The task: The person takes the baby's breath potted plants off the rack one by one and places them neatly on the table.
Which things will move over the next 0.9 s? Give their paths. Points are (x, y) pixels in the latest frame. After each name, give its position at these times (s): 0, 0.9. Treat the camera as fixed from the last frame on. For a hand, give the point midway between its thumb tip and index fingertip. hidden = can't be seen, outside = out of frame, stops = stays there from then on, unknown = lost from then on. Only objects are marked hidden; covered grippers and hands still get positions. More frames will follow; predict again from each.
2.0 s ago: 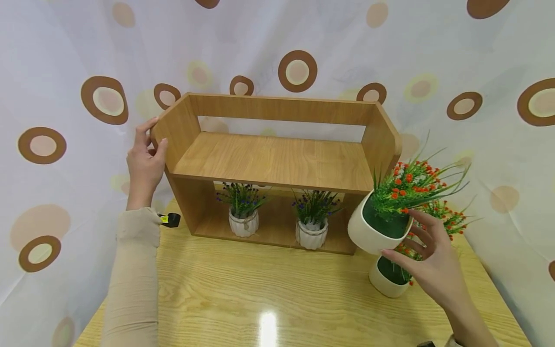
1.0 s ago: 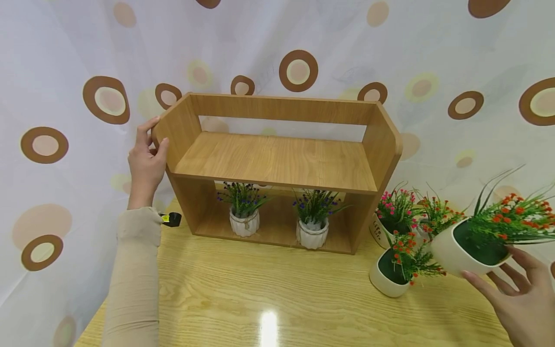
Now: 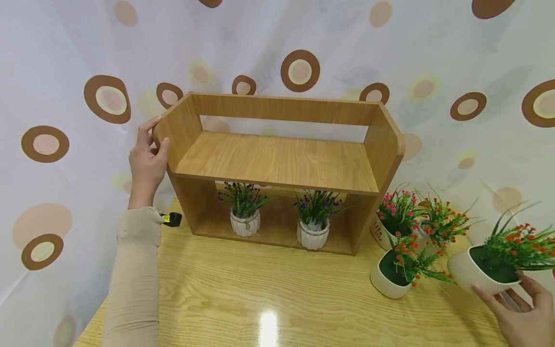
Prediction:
orange flowers in smooth cream pot: (493, 264) (477, 277)
right hand: (498, 273) (483, 284)

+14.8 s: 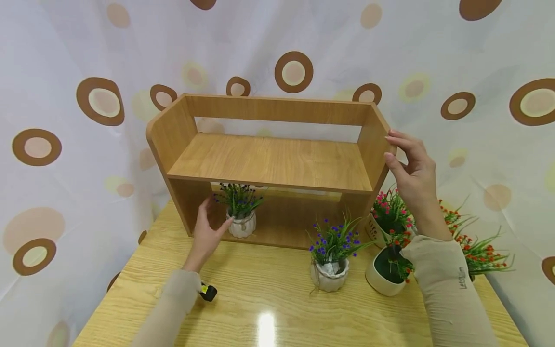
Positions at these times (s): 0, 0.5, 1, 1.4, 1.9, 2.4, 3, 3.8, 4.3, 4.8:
purple flowers in ribbed white pot: (241, 214) (240, 214) (240, 213) (240, 214) (249, 221) (260, 231) (270, 246) (275, 258) stops
left hand: (230, 205) (247, 214) (249, 213) (250, 216) (258, 223) (268, 231) (277, 244) (281, 256) stops

